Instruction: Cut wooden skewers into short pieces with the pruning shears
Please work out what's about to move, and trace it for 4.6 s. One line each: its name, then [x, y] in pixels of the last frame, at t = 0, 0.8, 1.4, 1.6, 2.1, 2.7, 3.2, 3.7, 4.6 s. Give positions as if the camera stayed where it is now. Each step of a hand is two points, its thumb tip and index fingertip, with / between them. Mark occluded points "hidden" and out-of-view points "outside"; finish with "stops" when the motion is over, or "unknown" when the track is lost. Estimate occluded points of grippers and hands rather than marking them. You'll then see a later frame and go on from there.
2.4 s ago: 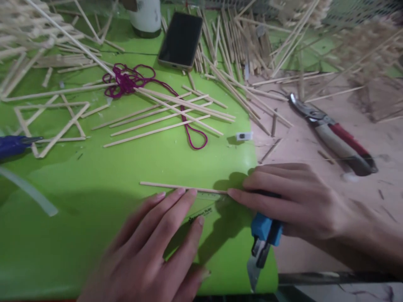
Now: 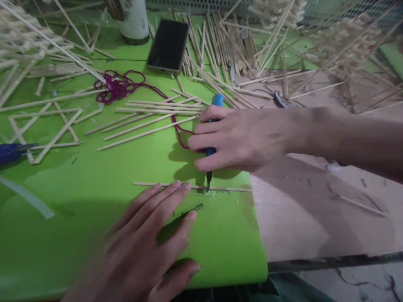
blue utility knife: [212, 141] [209, 140] [210, 135] [208, 145] [210, 140] [211, 144] [211, 141] [251, 101] [255, 211]
wooden skewer: [192, 187] [192, 187] [192, 188] [192, 187] [192, 186] [192, 187] [193, 186] [193, 186] [173, 184]
left hand: [188, 248]/[194, 220] [186, 250]/[195, 220] [188, 252]/[193, 221] [189, 252]/[194, 222] [190, 251]/[193, 221] [188, 250]/[194, 222] [191, 255]/[194, 222] [188, 252]/[194, 223] [170, 242]/[175, 209]
right hand: [208, 161]/[201, 166] [205, 163]/[198, 167] [206, 168]/[203, 161] [204, 171]/[201, 169] [203, 171]/[200, 171] [207, 167]/[192, 169] [205, 167]/[198, 165] [250, 126]/[222, 139] [225, 230]/[206, 207]

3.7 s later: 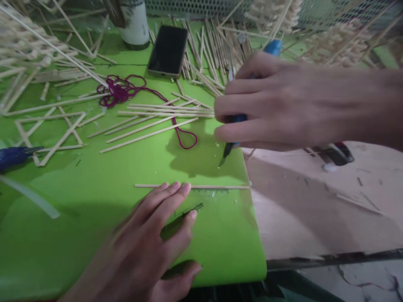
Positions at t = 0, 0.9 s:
blue utility knife: [247, 105] [252, 210]
wooden skewer: [193, 186] [173, 185]
left hand: [189, 251]/[194, 222] [171, 241]/[176, 209]
right hand: [245, 129]/[221, 141] [224, 228]/[205, 207]

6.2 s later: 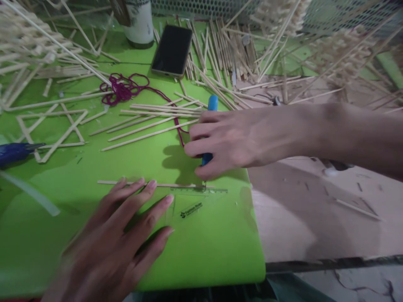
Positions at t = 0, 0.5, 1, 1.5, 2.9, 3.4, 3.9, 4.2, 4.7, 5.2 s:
blue utility knife: [208, 143] [207, 149] [208, 145] [206, 142] [235, 69] [241, 82] stops
wooden skewer: [157, 185] [160, 185] [161, 185] [160, 186] [157, 185] [160, 186] [160, 179] [160, 175] [155, 146] [115, 206]
red and white pruning shears: hidden hidden hidden hidden [319, 133] [319, 133] [319, 133] [319, 133] [322, 138] outside
left hand: [155, 226]/[180, 207] [171, 224]/[178, 185] [173, 224]/[180, 187] [174, 222]/[179, 186] [173, 218]/[177, 184] [162, 217]/[174, 185] unknown
right hand: [213, 157]/[192, 178] [215, 161]/[194, 180] [215, 157]/[196, 175] [213, 158]/[197, 177] [225, 101]/[206, 109] [288, 50]/[269, 57] unknown

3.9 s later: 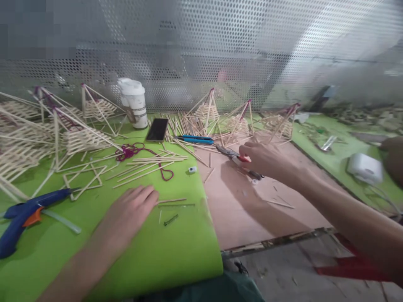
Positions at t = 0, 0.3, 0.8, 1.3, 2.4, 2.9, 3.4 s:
wooden skewer: [149, 200] [149, 197] [146, 177] [131, 193] [153, 166] [148, 164] [136, 164]
red and white pruning shears: [238, 159] [238, 159] [242, 162] [270, 135] [175, 157] [166, 161] [157, 160]

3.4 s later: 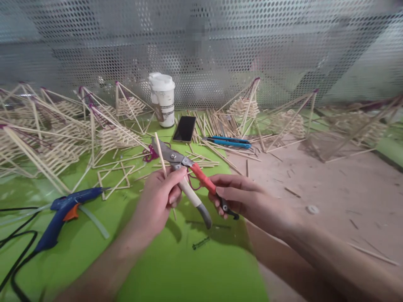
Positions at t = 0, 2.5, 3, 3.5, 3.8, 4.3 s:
wooden skewer: [166, 174] [185, 179] [157, 165] [158, 172] stops
red and white pruning shears: [189, 170] hidden hidden [210, 204] [202, 194] [206, 203]
left hand: [187, 169]/[185, 191] [188, 175]/[197, 195] [162, 161]/[166, 165] [186, 170]/[184, 189] [178, 168]/[170, 196] [181, 166]/[173, 196]

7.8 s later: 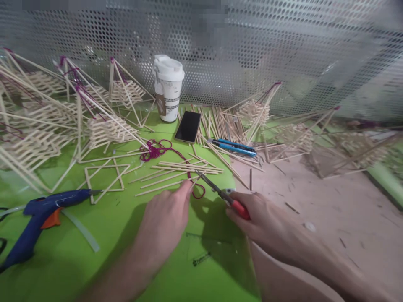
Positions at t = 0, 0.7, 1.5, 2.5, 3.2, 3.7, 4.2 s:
wooden skewer: [184, 185] [185, 185] [186, 183] [179, 189] [179, 191] [185, 188] [195, 182]
red and white pruning shears: [229, 198] [233, 201] [241, 194] [231, 212] [230, 205] [232, 200] [235, 194]
left hand: [186, 193]/[192, 192] [188, 192]/[194, 191] [190, 192]/[198, 195] [199, 182]/[201, 192] [198, 181]/[198, 191] [184, 182]/[195, 172] [198, 184]/[201, 180]
right hand: [229, 208]/[239, 219] [241, 217]/[240, 220] [235, 206]/[234, 212] [242, 242]/[210, 224] [240, 232]/[227, 225] [243, 229]/[227, 220] [244, 224]/[228, 209]

